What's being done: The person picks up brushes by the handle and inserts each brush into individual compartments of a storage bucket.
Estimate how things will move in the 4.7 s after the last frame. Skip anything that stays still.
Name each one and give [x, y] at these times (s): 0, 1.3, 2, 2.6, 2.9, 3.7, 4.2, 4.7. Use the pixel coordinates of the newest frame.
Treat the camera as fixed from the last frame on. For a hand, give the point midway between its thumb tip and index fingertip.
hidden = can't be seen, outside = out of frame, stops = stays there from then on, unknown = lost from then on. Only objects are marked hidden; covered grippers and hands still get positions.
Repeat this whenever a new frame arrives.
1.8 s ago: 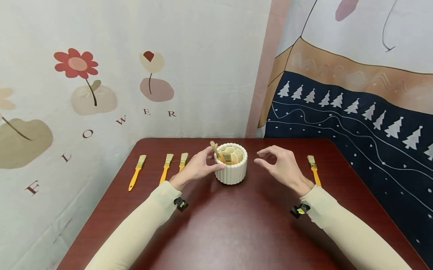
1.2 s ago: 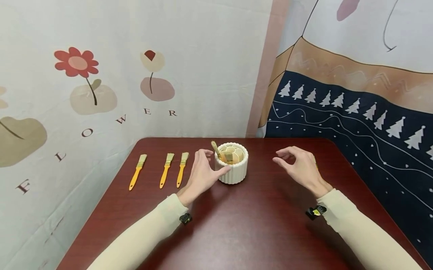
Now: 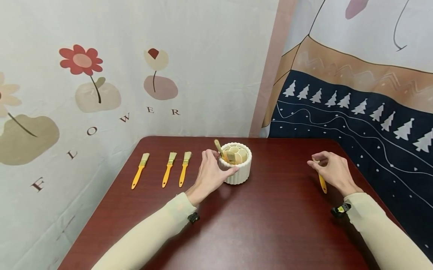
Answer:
yellow-handled paintbrush: [321, 177] [319, 171] [318, 170] [318, 170] [316, 168] [301, 159] [294, 156] [289, 156]
right hand: [305, 160] [311, 170] [310, 169] [310, 169] [306, 166] [292, 159] [287, 157] [280, 154]

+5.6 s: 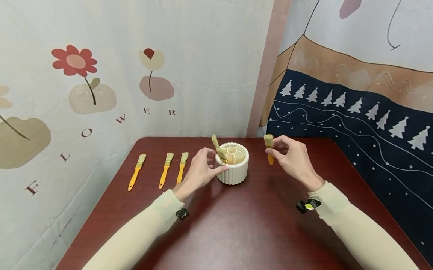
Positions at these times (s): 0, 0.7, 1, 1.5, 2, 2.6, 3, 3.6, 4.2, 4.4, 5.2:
yellow-handled paintbrush: [270, 149] [260, 147] [255, 145] [250, 141] [247, 142] [243, 146] [244, 149] [242, 151] [241, 153] stops
right hand: [263, 149] [253, 147] [250, 146] [245, 143] [241, 143] [238, 146] [237, 150] [235, 153] [234, 156] [234, 156] [234, 160]

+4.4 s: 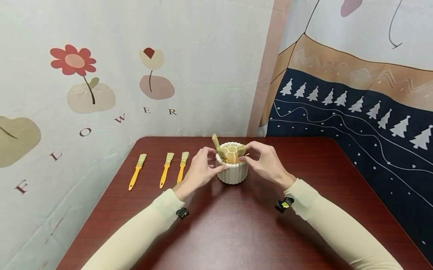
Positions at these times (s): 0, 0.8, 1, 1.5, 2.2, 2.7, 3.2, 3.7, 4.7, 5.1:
yellow-handled paintbrush: [241, 154] [241, 157] [241, 157] [240, 157] [233, 160] stops
left hand: [216, 161] [216, 161] [216, 161] [215, 161] [216, 162] [216, 161] [215, 161] [215, 160] [197, 160] [185, 161]

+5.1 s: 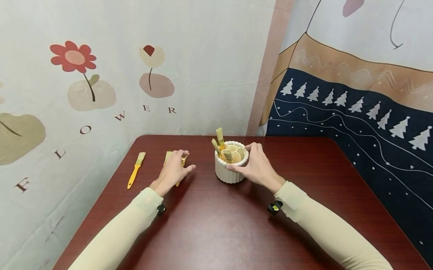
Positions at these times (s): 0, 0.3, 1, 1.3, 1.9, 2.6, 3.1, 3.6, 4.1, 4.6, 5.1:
yellow-handled paintbrush: [182, 164] [182, 164] [182, 167] [183, 167] [186, 165] [187, 165] [187, 164] [187, 159] [190, 156] [194, 154] [198, 152]
left hand: [185, 160] [181, 162] [179, 164] [179, 165] [180, 165] [184, 164] [183, 163] [183, 158] [185, 155] [189, 152] [192, 148]
right hand: [231, 159] [232, 158] [233, 152] [232, 153] [232, 155] [232, 158] [231, 158] [232, 154] stops

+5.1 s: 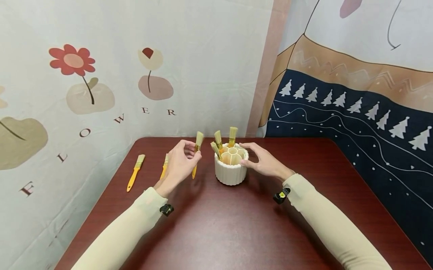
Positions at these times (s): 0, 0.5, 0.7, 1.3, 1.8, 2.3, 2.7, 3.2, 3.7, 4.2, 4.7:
yellow-handled paintbrush: [197, 154] [201, 150] [204, 149] [208, 141] [217, 145] [222, 152] [223, 154] [222, 156] [223, 157] [219, 153] [219, 153]
left hand: [191, 150] [195, 146] [198, 145] [202, 139] [210, 142] [216, 152] [218, 155] [217, 159] [215, 160] [213, 160] [202, 157]

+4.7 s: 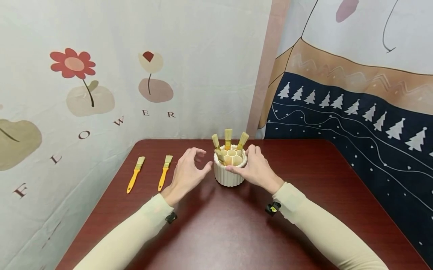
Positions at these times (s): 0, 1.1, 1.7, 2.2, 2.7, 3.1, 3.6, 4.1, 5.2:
yellow-handled paintbrush: [164, 172] [164, 172] [164, 172] [165, 168] [167, 168] [167, 168] [169, 164] [170, 162] [179, 154]
left hand: [202, 159] [162, 161] [161, 167] [162, 166] [164, 167] [164, 167] [166, 164] [167, 160] [175, 152]
right hand: [231, 163] [236, 155] [235, 153] [233, 155] [233, 157] stops

